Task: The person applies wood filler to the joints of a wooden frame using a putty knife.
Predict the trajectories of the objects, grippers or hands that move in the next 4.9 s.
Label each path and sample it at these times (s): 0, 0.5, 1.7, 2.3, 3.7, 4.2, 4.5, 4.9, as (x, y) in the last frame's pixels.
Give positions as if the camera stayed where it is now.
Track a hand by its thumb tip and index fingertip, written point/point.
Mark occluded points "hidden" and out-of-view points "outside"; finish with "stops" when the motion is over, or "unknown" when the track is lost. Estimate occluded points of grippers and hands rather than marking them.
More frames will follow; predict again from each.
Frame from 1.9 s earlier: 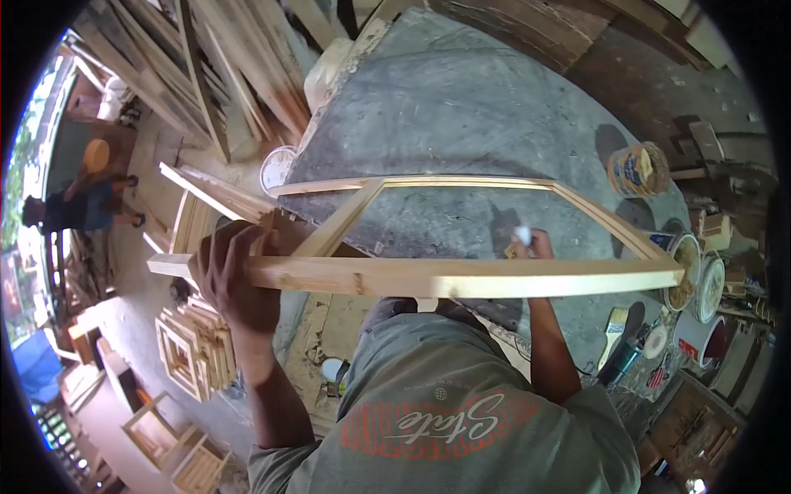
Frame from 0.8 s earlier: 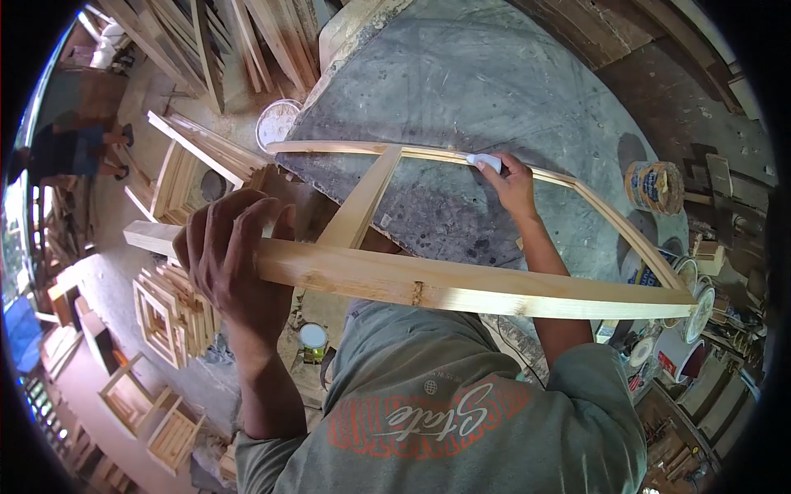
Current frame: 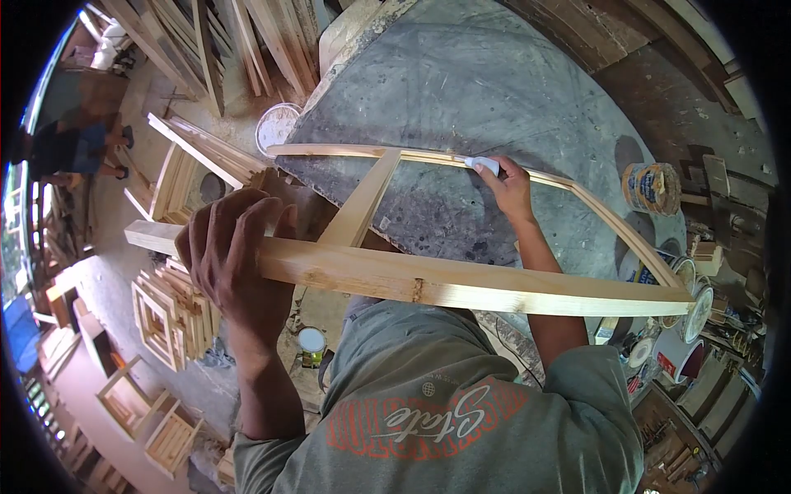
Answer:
wooden frame: (414, 279) (430, 254) (491, 64) (449, 108) (403, 109) (405, 107) (472, 111) (617, 140)
small white glue bottle: (484, 164) (490, 164) (551, 251) hidden hidden hidden hidden (600, 258)
green-handled putty knife: (517, 244) (517, 244) (517, 244) (481, 206) (453, 206) (448, 202) (437, 217) (496, 269)
left hand: (290, 210)/(275, 201) (287, 193)/(272, 182) (287, 69)/(276, 41) (280, 105)/(276, 69) (288, 90)/(271, 69) (286, 91)/(272, 67) (282, 93)/(278, 57) (403, 132)/outside
right hand: (478, 166)/(484, 162) (486, 169)/(489, 164) (553, 272)/(567, 267) (479, 218)/(487, 202) (446, 190)/(458, 176) (439, 186)/(451, 171) (438, 199)/(446, 187) (517, 278)/(523, 263)

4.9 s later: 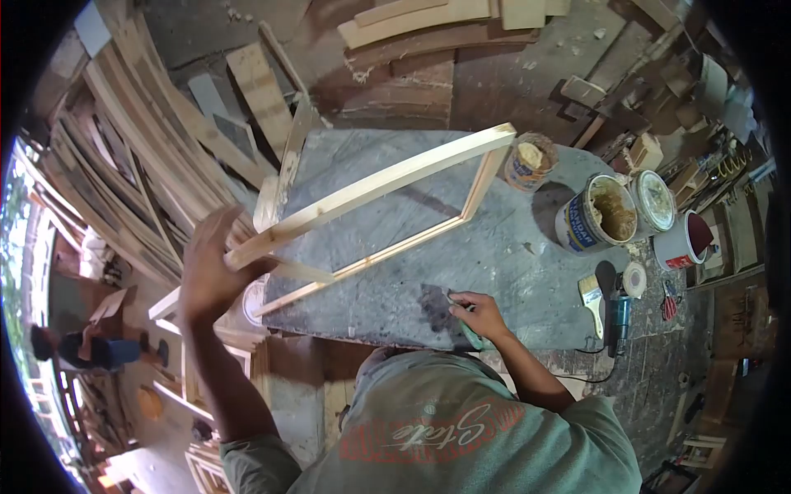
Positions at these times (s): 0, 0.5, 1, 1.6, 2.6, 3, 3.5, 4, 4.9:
wooden frame: (365, 191) (340, 168) (373, 189) (367, 225) outside hidden (613, 16) (657, 84) (677, 146)
green-handled putty knife: (462, 319) (509, 314) (513, 285) (505, 279) (510, 285) (577, 232) hidden hidden hidden
left hand: (267, 262)/(243, 204) (427, 126)/(414, 106) unknown
right hand: (451, 310)/(452, 297) (498, 304)/(494, 292) (504, 277)/(497, 267) (495, 268)/(487, 258) (506, 280)/(500, 269) (577, 231)/(569, 217) unknown

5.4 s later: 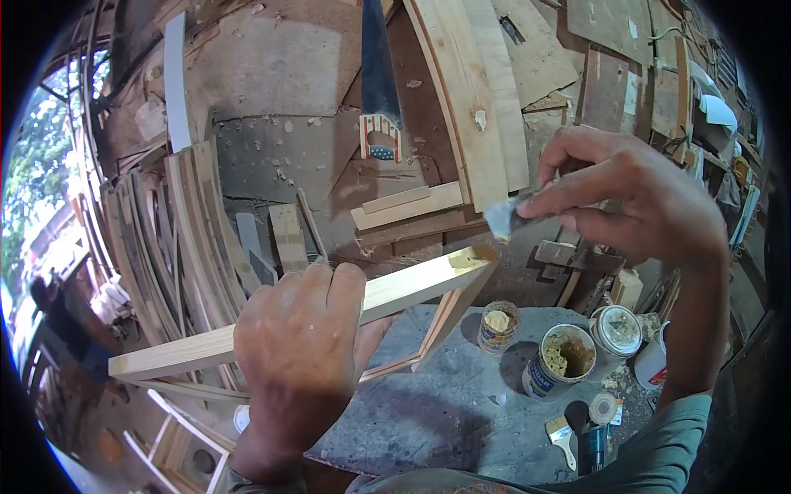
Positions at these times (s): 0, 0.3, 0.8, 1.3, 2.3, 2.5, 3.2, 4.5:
wooden frame: (377, 296) (375, 293) (375, 292) (378, 294) (376, 299) (376, 299) (337, 365) (323, 329)
green-handled putty knife: (517, 212) (500, 225) (504, 219) (504, 226) (530, 238) (501, 264) (609, 312) (440, 400)
left hand: (372, 337)/(348, 280) (374, 332)/(347, 283) (376, 325)/(351, 283) (378, 328)/(354, 283) (386, 335)/(351, 296) (386, 326)/(353, 297) (212, 168)/(191, 161) (209, 390)/(185, 389)
right hand: (582, 226)/(535, 213) (548, 238)/(511, 230) (561, 247)/(518, 232) (561, 253)/(516, 237) (585, 246)/(545, 232) (548, 277)/(509, 261) (632, 346)/(603, 304) (432, 390)/(428, 384)

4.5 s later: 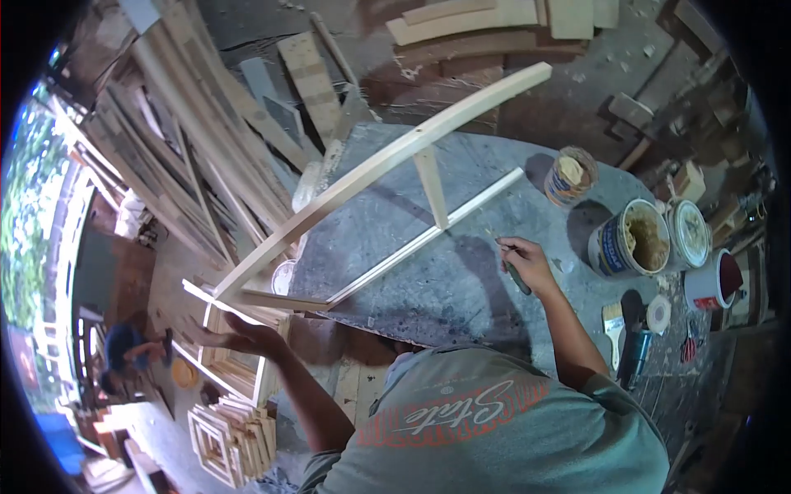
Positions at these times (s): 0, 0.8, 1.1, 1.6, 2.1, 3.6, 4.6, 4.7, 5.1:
wooden frame: (365, 175) (400, 157) (432, 188) (435, 186) (433, 185) (427, 160) (434, 172) (435, 174) (441, 178)
green-handled putty knife: (510, 266) (471, 227) (464, 221) (461, 221) (458, 220) (668, 213) (643, 247) (643, 244) (618, 227)
left hand: (223, 303)/(195, 311) (370, 194)/(338, 176) (383, 223)/(357, 204) (374, 223)/(357, 203) (371, 222)/(356, 202) (376, 210)/(350, 208) (385, 229)/(358, 222) (387, 230)/(359, 224) (390, 233)/(361, 228)
right hand: (503, 252)/(497, 243) (472, 240)/(472, 233) (464, 236)/(465, 226) (465, 232)/(464, 225) (461, 232)/(459, 222) (665, 221)/(663, 211) (641, 228)/(637, 228) (643, 233)/(642, 239) (618, 213)/(619, 215)

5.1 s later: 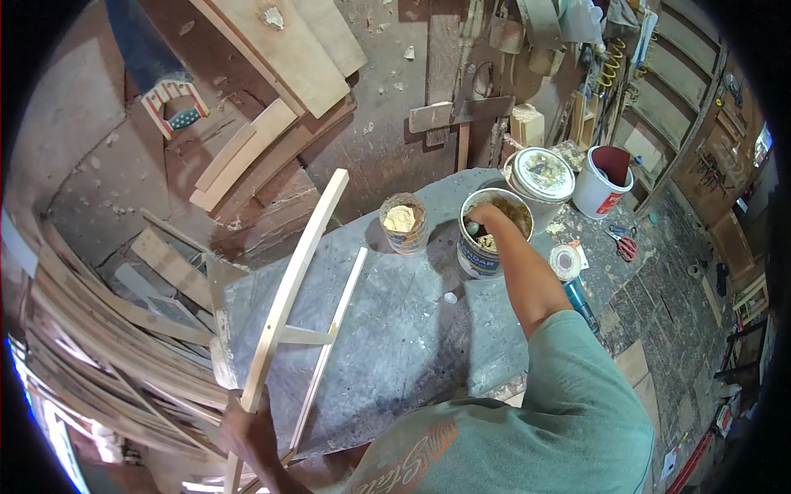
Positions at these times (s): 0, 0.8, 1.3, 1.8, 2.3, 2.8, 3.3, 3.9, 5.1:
wooden frame: (272, 327) (284, 358) (278, 381) (271, 396) (259, 452) (256, 467) (250, 464) (241, 398) (211, 366)
green-handled putty knife: (475, 227) (347, 298) (284, 332) (281, 320) (208, 449) outside outside (373, 373) (360, 388)
left hand: (261, 391)/(243, 398) (279, 406)/(258, 409) (279, 409)/(263, 416) (277, 407)/(263, 413) (263, 410)/(252, 400) (261, 428)/(259, 416) (239, 433)/(223, 413) (232, 376)/(217, 376) (224, 445)/(227, 447)
right hand: (466, 217)/(469, 216) (358, 313)/(346, 301) (310, 333)/(292, 332) (301, 313)/(291, 322) (219, 441)/(199, 451) outside outside (381, 385)/(361, 376) (366, 398)/(349, 389)

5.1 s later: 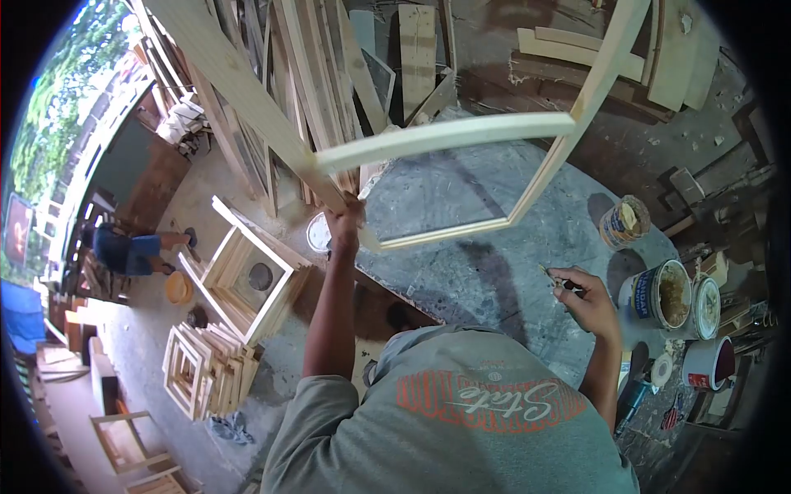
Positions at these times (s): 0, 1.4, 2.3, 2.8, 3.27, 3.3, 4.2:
wooden frame: (439, 136) (429, 142) (398, 40) (454, 139) (453, 129) (453, 126) (440, 117)
green-handled putty knife: (562, 283) (555, 283) (579, 280) (602, 247) (581, 172) (580, 168) (550, 114)
left hand: (356, 199)/(356, 203) (510, 155)/(498, 116) (400, 56)/(390, 49) (476, 162)/(476, 154) (479, 150)/(477, 144) (479, 147)/(477, 141) (479, 142)/(482, 134)
right hand: (557, 294)/(551, 275) (546, 293)/(542, 274) (571, 289)/(567, 271) (592, 253)/(598, 234) (572, 177)/(581, 156) (571, 173)/(579, 153) (547, 129)/(552, 117)

